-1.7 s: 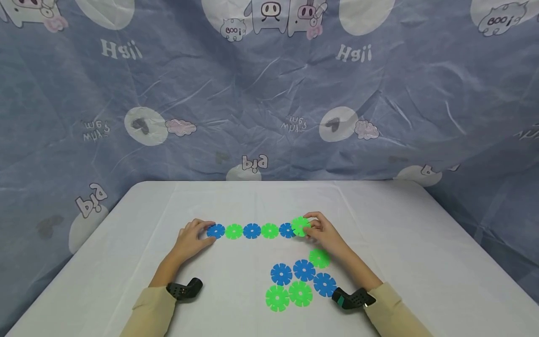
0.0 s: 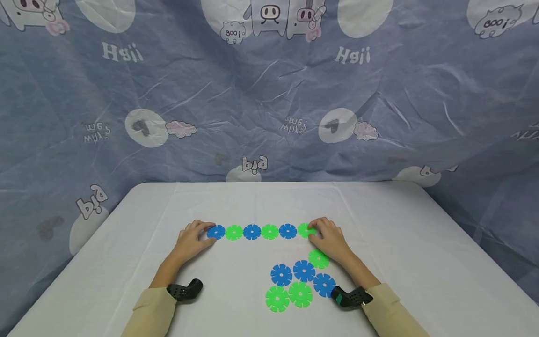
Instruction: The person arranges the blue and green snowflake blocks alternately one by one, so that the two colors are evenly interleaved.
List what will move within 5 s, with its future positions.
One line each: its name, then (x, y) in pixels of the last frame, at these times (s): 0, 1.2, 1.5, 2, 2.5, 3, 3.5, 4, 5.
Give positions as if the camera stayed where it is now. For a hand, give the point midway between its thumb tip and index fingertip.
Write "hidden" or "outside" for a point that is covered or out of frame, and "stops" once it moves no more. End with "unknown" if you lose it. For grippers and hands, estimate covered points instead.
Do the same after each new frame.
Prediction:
blue snowflake block: (281, 275) (281, 275) (281, 275) (281, 275) (282, 274) (282, 274) (284, 273) (297, 251) (325, 228)
right hand: (315, 232) (299, 240) (289, 258) (284, 268) (281, 274) (282, 275) (283, 272) (299, 248) (330, 225)

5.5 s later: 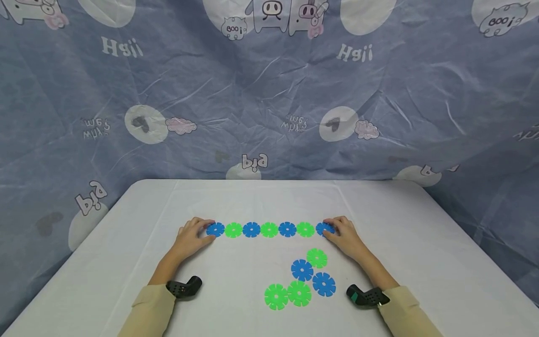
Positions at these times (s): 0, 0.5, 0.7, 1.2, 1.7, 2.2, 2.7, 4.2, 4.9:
green snowflake block: (317, 258) (317, 258) (317, 258) (317, 258) (317, 258) (317, 258) (317, 258) (320, 253) (345, 224)
right hand: (330, 226) (329, 229) (329, 229) (328, 229) (329, 228) (323, 241) (319, 251) (324, 250) (350, 223)

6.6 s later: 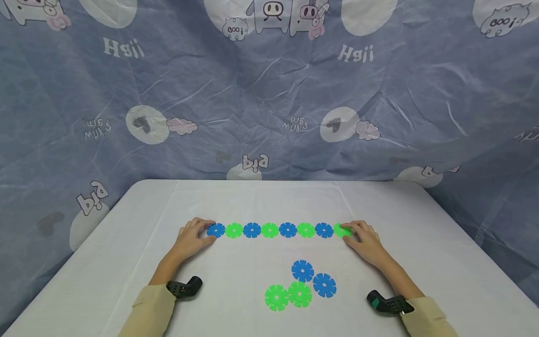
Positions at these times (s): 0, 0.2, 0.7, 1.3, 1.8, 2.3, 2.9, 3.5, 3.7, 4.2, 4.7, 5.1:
blue snowflake block: (302, 271) (302, 271) (302, 271) (302, 271) (302, 271) (304, 268) (307, 267) (336, 237) (353, 228) (363, 228) stops
right hand: (349, 231) (350, 231) (333, 236) (311, 264) (309, 268) (312, 267) (315, 265) (345, 233) (363, 226) (375, 226) (371, 227) (369, 231)

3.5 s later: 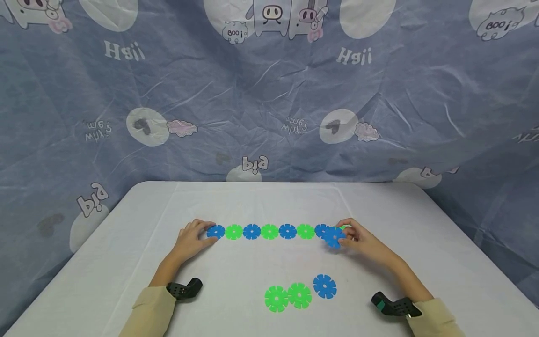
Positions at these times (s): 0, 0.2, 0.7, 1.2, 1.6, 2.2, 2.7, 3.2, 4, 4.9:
blue snowflake block: (335, 238) (352, 229) (362, 229) stops
green snowflake block: (300, 296) (300, 296) (300, 296) (300, 296) (300, 296) (300, 296) (300, 296) (300, 296) (299, 294) (303, 282)
right hand: (344, 234) (362, 227) (374, 227) (371, 228) (368, 232) (368, 228) (325, 249) (303, 285) (304, 293) (306, 280)

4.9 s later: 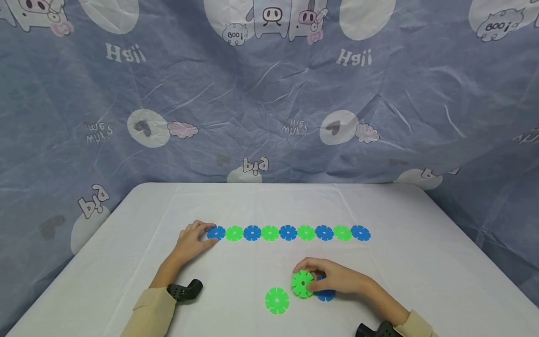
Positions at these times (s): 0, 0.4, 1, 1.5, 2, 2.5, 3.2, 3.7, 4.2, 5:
green snowflake block: (303, 284) (317, 263) (351, 239) (376, 229) (380, 230) stops
right hand: (306, 281) (321, 259) (357, 234) (382, 224) (389, 227) (389, 231) (388, 232) (388, 231) (363, 233) (322, 282)

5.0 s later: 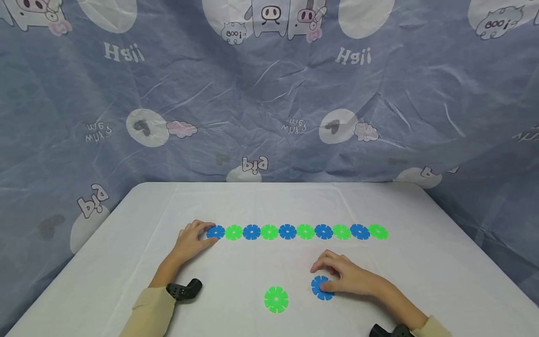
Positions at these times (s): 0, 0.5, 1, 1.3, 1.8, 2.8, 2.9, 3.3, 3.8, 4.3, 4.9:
blue snowflake block: (323, 287) (321, 287) (323, 284) (325, 280) (355, 243) (398, 229) stops
right hand: (322, 281) (323, 287) (325, 283) (327, 275) (357, 236) (409, 228) (409, 229) (407, 233) (404, 233) (399, 226) (330, 240)

